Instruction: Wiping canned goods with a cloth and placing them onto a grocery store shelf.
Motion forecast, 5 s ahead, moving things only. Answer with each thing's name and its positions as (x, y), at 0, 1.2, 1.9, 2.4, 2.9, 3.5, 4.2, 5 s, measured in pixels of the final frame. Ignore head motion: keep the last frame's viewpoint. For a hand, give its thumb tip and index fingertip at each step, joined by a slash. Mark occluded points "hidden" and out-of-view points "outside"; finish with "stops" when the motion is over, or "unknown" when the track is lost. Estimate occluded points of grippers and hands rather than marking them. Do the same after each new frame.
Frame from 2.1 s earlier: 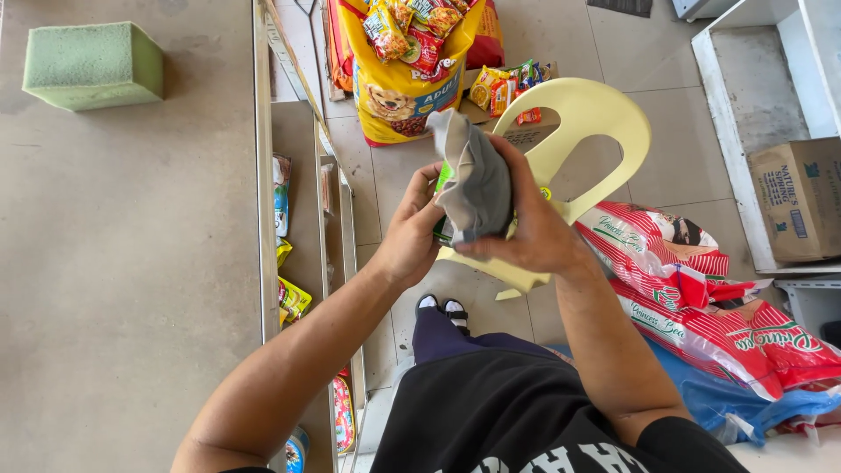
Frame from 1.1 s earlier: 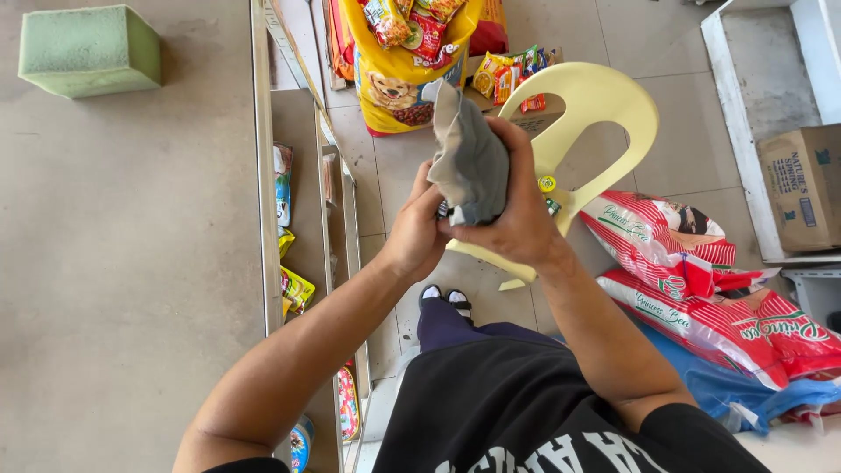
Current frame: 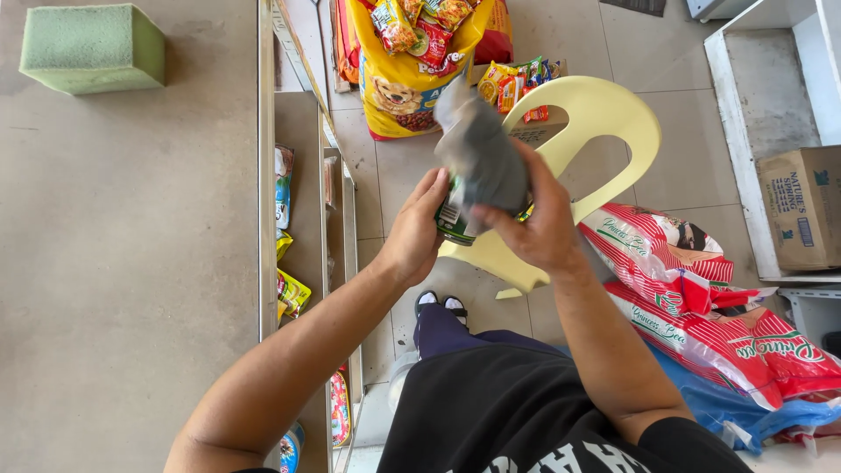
green 555 sardine can: (456, 213) (465, 199) (486, 208) (474, 217) (487, 213) (432, 208) (465, 207) (460, 205)
grey cleaning cloth: (481, 155) (515, 176) (542, 120) (495, 160) (527, 130) (469, 181) (495, 178) (501, 168)
left hand: (439, 174)/(462, 166) (436, 162)/(459, 173) (479, 190)/(471, 173) (465, 174)/(469, 147) (479, 187)/(477, 174) (427, 153)/(450, 165) (456, 176)/(477, 176) (449, 175)/(466, 169)
right hand: (470, 212)/(502, 144) (483, 249)/(517, 147) (511, 152)/(555, 108) (465, 232)/(507, 131) (521, 149)/(537, 130) (485, 263)/(500, 148) (462, 233)/(521, 144) (456, 232)/(513, 134)

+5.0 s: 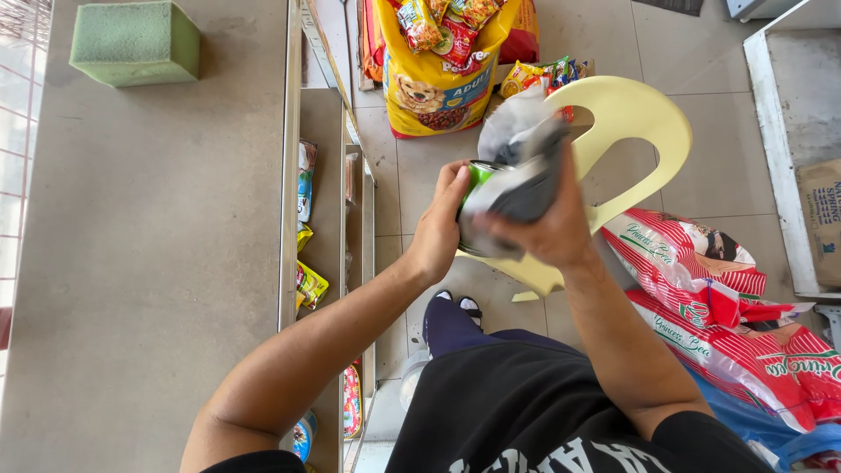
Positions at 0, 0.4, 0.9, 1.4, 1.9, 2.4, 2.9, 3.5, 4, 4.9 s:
green 555 sardine can: (474, 200) (464, 196) (442, 173) (452, 201) (450, 181) (451, 192) (465, 185) (476, 201) (472, 200) (484, 216)
grey cleaning cloth: (518, 164) (507, 165) (467, 189) (501, 158) (484, 156) (497, 145) (555, 138) (525, 162) (514, 168) (519, 160)
left hand: (464, 170)/(482, 165) (454, 172)/(463, 162) (444, 169)/(451, 161) (444, 166)/(453, 160) (433, 159)/(442, 152) (486, 216)/(468, 162) (490, 221)/(471, 149) (491, 226)/(491, 164) (487, 223)/(487, 164) (492, 238)/(497, 182)
right hand: (469, 227)/(531, 130) (462, 210)/(502, 143) (446, 224)/(495, 137) (456, 207)/(503, 137) (448, 196)/(487, 137) (461, 171)/(492, 139) (531, 155)/(545, 134) (498, 195)/(512, 164) (491, 201)/(506, 172) (489, 205)/(506, 154)

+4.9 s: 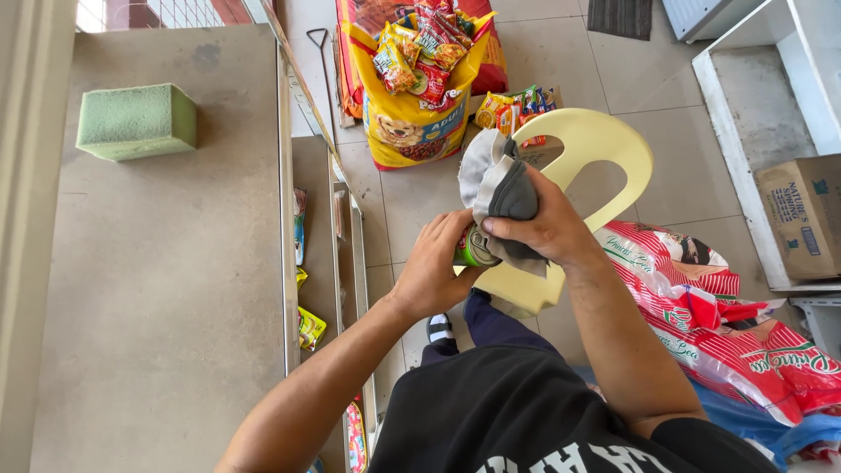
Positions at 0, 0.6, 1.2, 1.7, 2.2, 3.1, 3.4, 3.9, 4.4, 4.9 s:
green 555 sardine can: (474, 246) (458, 245) (461, 249) (461, 243) (465, 249) (457, 240) (460, 241) (463, 228) (465, 247) (464, 246)
grey cleaning cloth: (501, 192) (491, 214) (485, 205) (489, 203) (486, 204) (489, 207) (486, 206) (501, 185) (487, 199) (485, 196)
left hand: (484, 265)/(484, 215) (473, 257)/(473, 205) (473, 254)/(473, 203) (466, 253)/(470, 199) (470, 254)/(481, 205) (465, 251)/(470, 199) (459, 246)/(470, 197) (467, 245)/(464, 191) (467, 246)/(478, 205) (467, 248)/(471, 216)
right hand: (478, 236)/(489, 188) (471, 258)/(480, 206) (469, 250)/(477, 207) (467, 239)/(478, 208) (475, 233)/(481, 209) (467, 248)/(478, 203) (465, 242)/(476, 205) (482, 223)/(494, 185) (474, 231)/(479, 195) (473, 241)/(477, 175)

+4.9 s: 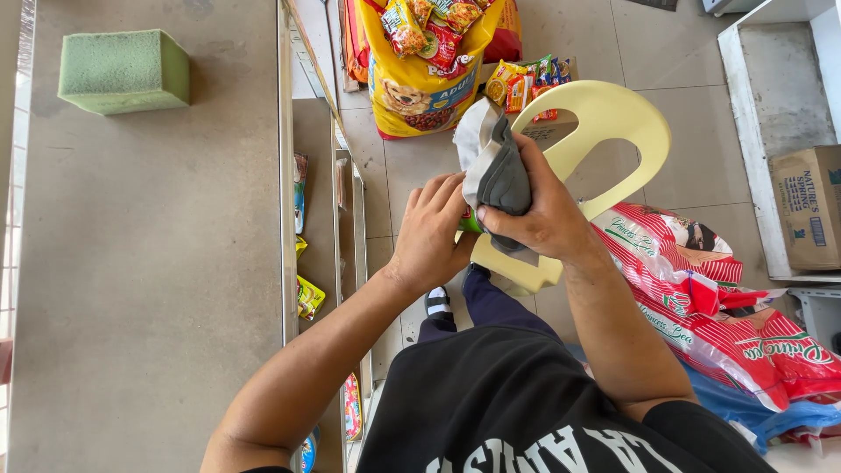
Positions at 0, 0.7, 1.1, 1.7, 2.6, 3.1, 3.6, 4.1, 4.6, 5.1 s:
green 555 sardine can: (469, 221) (482, 217) (478, 206) (482, 224) (496, 239) (476, 221) (470, 211) (448, 191) (439, 185) (434, 184)
grey cleaning cloth: (495, 168) (509, 157) (518, 174) (506, 182) (505, 178) (509, 198) (517, 181) (520, 166) (489, 174) (490, 169)
left hand: (473, 223)/(479, 189) (484, 231)/(487, 177) (481, 222)/(482, 166) (485, 234)/(490, 182) (498, 247)/(498, 204) (492, 238)/(488, 186) (488, 234)/(480, 174) (440, 161)/(451, 195) (440, 159)/(450, 194) (432, 158)/(448, 189)
right hand: (480, 215)/(489, 145) (492, 200)/(501, 149) (500, 219)/(511, 178) (500, 231)/(500, 173) (496, 228)/(497, 182) (500, 244)/(496, 194) (490, 223)/(505, 177) (524, 178)/(516, 164) (456, 201)/(497, 143) (465, 196)/(500, 137)

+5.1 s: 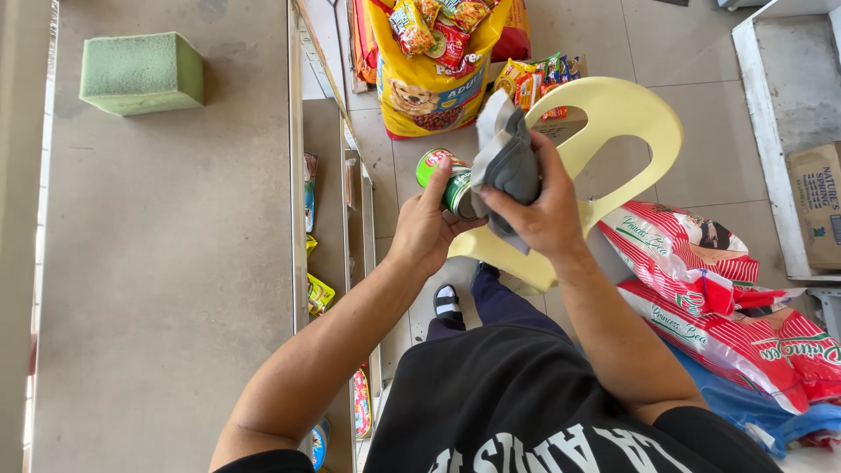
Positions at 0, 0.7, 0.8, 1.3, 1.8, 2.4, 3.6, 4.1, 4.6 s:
green 555 sardine can: (447, 181) (432, 173) (431, 174) (434, 178) (433, 175) (415, 171) (482, 208) (493, 206) (435, 253)
grey cleaning cloth: (503, 166) (480, 181) (482, 181) (485, 184) (473, 184) (447, 217) (526, 227) (578, 239) (550, 296)
left hand: (446, 155)/(461, 186) (444, 161)/(452, 181) (443, 161)/(453, 182) (442, 159)/(457, 184) (445, 163)/(459, 190) (406, 160)/(450, 167) (455, 171)/(478, 178) (476, 195)/(488, 188) (421, 283)/(435, 236)
right hand: (478, 193)/(514, 133) (459, 226)/(476, 151) (470, 228)/(482, 152) (471, 227)/(480, 159) (455, 232)/(470, 156) (439, 256)/(431, 198) (512, 255)/(515, 195) (563, 249)/(558, 226) (548, 315)/(530, 297)

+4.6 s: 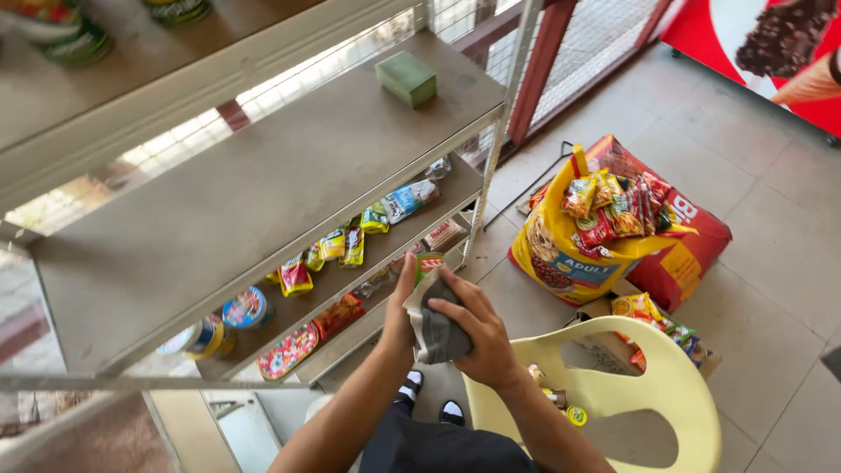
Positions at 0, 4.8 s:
green 555 sardine can: (428, 272) outside
grey cleaning cloth: (439, 322) (491, 394)
left hand: (404, 267)/(441, 272) outside
right hand: (428, 334)/(429, 301) (480, 394)/(497, 400)

